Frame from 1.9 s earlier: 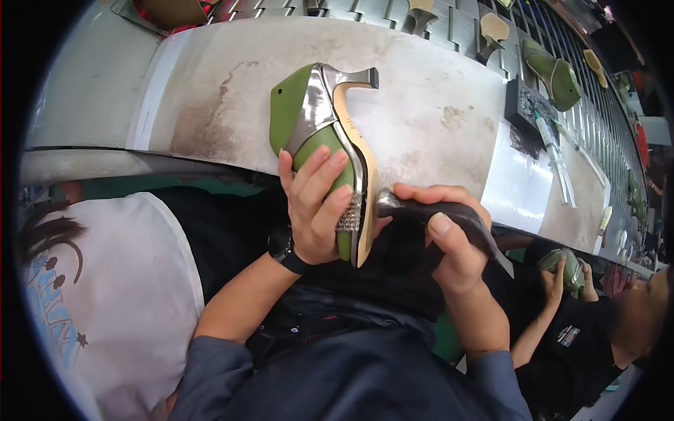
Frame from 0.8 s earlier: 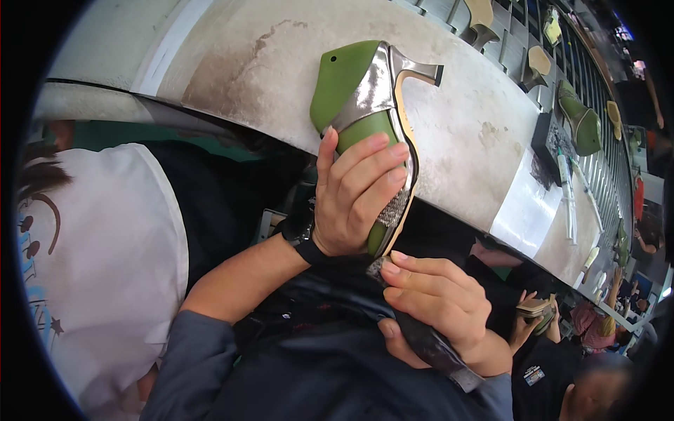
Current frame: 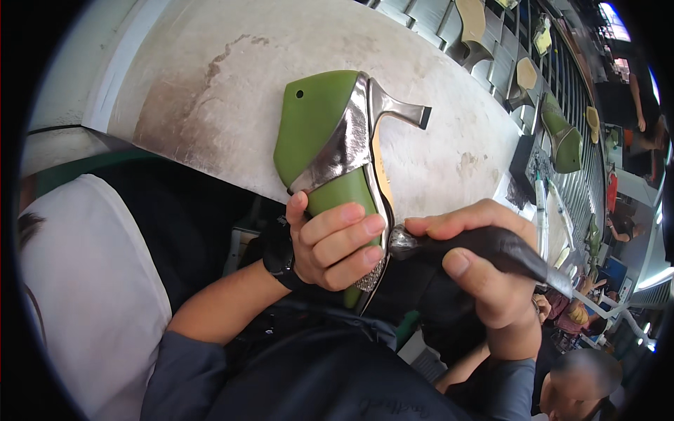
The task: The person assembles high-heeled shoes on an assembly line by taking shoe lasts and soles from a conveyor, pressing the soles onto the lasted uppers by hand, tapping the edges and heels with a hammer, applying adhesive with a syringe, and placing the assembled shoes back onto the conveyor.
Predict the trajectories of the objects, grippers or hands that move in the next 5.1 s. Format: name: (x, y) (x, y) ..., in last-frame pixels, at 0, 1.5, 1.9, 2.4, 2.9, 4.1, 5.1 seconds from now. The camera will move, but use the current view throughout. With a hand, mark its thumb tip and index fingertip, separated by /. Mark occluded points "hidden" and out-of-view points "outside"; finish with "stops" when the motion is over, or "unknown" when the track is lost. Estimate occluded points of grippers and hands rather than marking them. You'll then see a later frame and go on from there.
silver high-heeled shoe on green last: (342, 177) (327, 164) (329, 155) (333, 156) (329, 154) (325, 152) outside
cobbler's hammer: (487, 248) (502, 254) (438, 198) (438, 173) (438, 171) (440, 172) (432, 166)
left hand: (369, 239)/(371, 245) (378, 230)/(362, 217) (370, 221)/(355, 205) (372, 217)/(361, 204) (370, 215)/(360, 203) (352, 235)/(333, 205) (280, 157)/(289, 109)
right hand: (446, 254)/(438, 224) (480, 240)/(472, 208) (449, 180)/(449, 148) (452, 179)/(464, 144) (451, 177)/(462, 143) (451, 188)/(466, 155) outside/(489, 4)

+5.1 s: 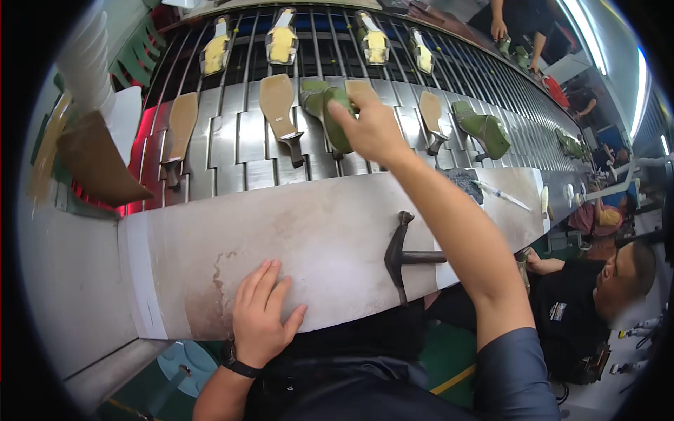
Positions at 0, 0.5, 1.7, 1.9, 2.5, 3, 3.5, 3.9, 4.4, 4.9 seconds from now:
silver shoe upper on green last: (421, 52) (421, 52) (283, 247) (231, 189) (228, 201) (232, 203) (280, 207) (300, 218) (304, 241) (304, 239)
tan sole with silver heel: (432, 118) (440, 101) (324, 277) (317, 245) (305, 259) (331, 280) (359, 335) (298, 377) (281, 390) (275, 385)
left hand: (302, 304)/(290, 277) (294, 305)/(281, 277) (291, 306)/(291, 304) (247, 320)/(208, 287) (190, 302)/(175, 262) (149, 290)/(168, 232) (179, 312)/(175, 231) (233, 377)/(237, 326) outside/(251, 339) (270, 416)/(246, 339)
right hand: (348, 93)/(363, 92) (449, 106)/(451, 112) (327, 285)/(313, 282) (315, 238)/(319, 227) (304, 268)/(313, 291) (346, 335)/(353, 309) (357, 350)/(344, 346) (301, 391)/(282, 383) (296, 391)/(280, 382) (292, 390)/(276, 382)

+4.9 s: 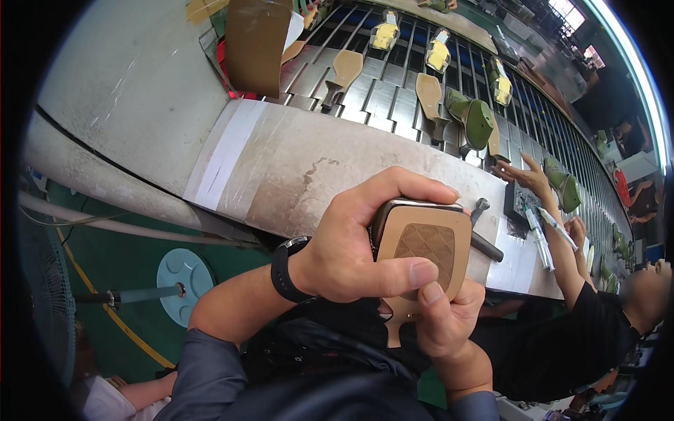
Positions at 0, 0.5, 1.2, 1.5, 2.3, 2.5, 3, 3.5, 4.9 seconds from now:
silver shoe upper on green last: (381, 221) (414, 207) (375, 229) (331, 231) (374, 204) (361, 204) (315, 222) (310, 206) (380, 246)
tan sole with silver heel: (419, 263) (414, 266) (373, 285) (363, 300) (426, 197) (415, 199) (280, 256) (273, 225) (390, 251)
left hand: (425, 278)/(441, 192) (393, 194)/(440, 194) (358, 219)/(393, 223) (382, 230)/(363, 219) (403, 104)/(432, 102) (386, 128)/(417, 104) (273, 178)/(294, 181) (273, 160)/(267, 149) (339, 180)/(353, 173)
right hand: (425, 278)/(397, 278) (415, 276)/(391, 282) (361, 302)/(365, 313) (341, 308)/(352, 318) (452, 184)/(417, 191) (440, 195)/(405, 202) (300, 282)/(312, 280) (298, 265)/(323, 272) (437, 286)/(436, 255)

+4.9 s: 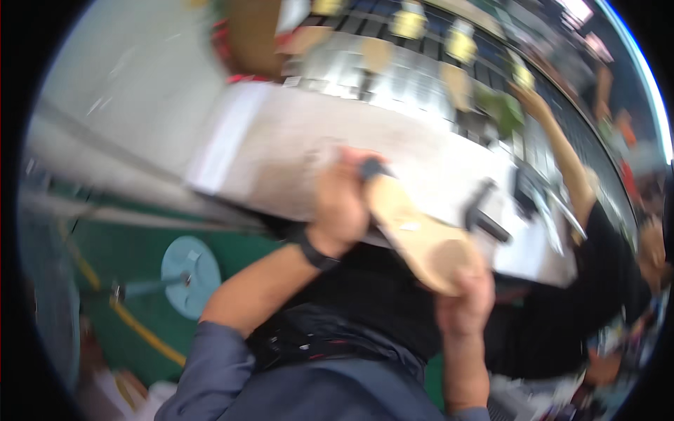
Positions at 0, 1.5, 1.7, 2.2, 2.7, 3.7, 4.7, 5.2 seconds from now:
silver shoe upper on green last: (405, 226) (418, 218) (418, 219) (418, 207) (421, 206) (426, 210) (429, 207) (426, 181)
tan sole with silver heel: (416, 232) (423, 246) (422, 246) (437, 212) (438, 211) (445, 207) (449, 203) (434, 195)
left hand: (364, 164)/(377, 158) (420, 179)/(434, 191) (423, 179)/(435, 193) (445, 115)/(455, 145) (457, 125)/(461, 148) (460, 128)/(450, 143) (461, 120)/(457, 141) (415, 200)/(400, 154)
right hand: (460, 263)/(456, 234) (432, 236)/(439, 218) (431, 238)/(438, 217) (446, 170)/(459, 158) (442, 162)/(457, 151) (437, 183)/(456, 201) (444, 192)/(439, 173) (432, 204)/(442, 167)

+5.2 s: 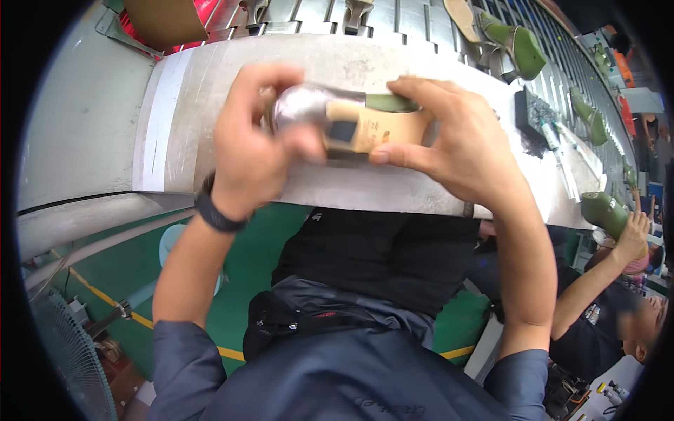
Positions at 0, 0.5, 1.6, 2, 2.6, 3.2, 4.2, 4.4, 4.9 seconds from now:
cobbler's hammer: (469, 208) (469, 208) (469, 208) (469, 208) (488, 191) (502, 178) (527, 118) (505, 171) (477, 207)
silver shoe upper on green last: (369, 111) (362, 126) (370, 121) (398, 119) (397, 117) (424, 126) (420, 121) (410, 131) (396, 126)
tan sole with silver heel: (384, 132) (370, 157) (379, 147) (412, 143) (411, 144) (441, 136) (444, 129) (453, 111) (408, 156)
left hand: (345, 145)/(317, 79) (353, 168)/(338, 146) (355, 157)/(347, 143) (398, 150)/(402, 78) (394, 142)/(397, 82) (430, 153)/(455, 74) (422, 160)/(455, 76) (423, 155)/(453, 75) (405, 138)/(411, 91)
right hand: (385, 145)/(398, 87) (381, 160)/(397, 135) (398, 143)/(394, 107) (429, 143)/(422, 76) (443, 130)/(446, 69) (487, 160)/(485, 130) (500, 105)/(491, 92) (469, 154)/(478, 123) (440, 181)/(459, 149)

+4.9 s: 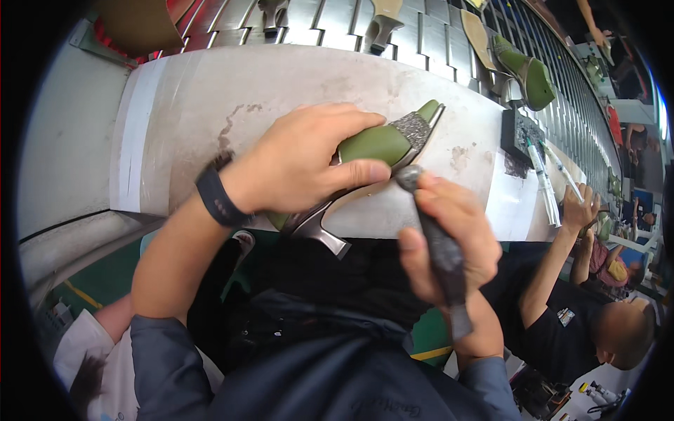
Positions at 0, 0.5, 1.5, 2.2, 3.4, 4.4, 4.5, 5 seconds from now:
cobbler's hammer: (442, 244) (401, 255) (496, 120) (599, 393) (408, 233) (403, 276) (399, 281) (399, 299)
silver shoe upper on green last: (363, 156) (368, 158) (369, 153) (421, 186) (284, 186) stops
tan sole with silver heel: (374, 187) (380, 186) (390, 161) (464, 184) (320, 180) (313, 172) stops
left hand: (372, 170)/(381, 116) (375, 160)/(373, 125) (380, 174)/(371, 118) (436, 197)/(505, 101) (349, 238)/(322, 209) (324, 223)/(320, 208) (325, 222)/(321, 209) (328, 219)/(322, 202)
right hand: (404, 220)/(425, 191) (364, 239)/(377, 209) (467, 96)/(451, 92) (563, 379)/(555, 258) (413, 228)/(384, 206) (359, 298)/(361, 255) (357, 296)/(364, 259) (359, 304)/(362, 270)

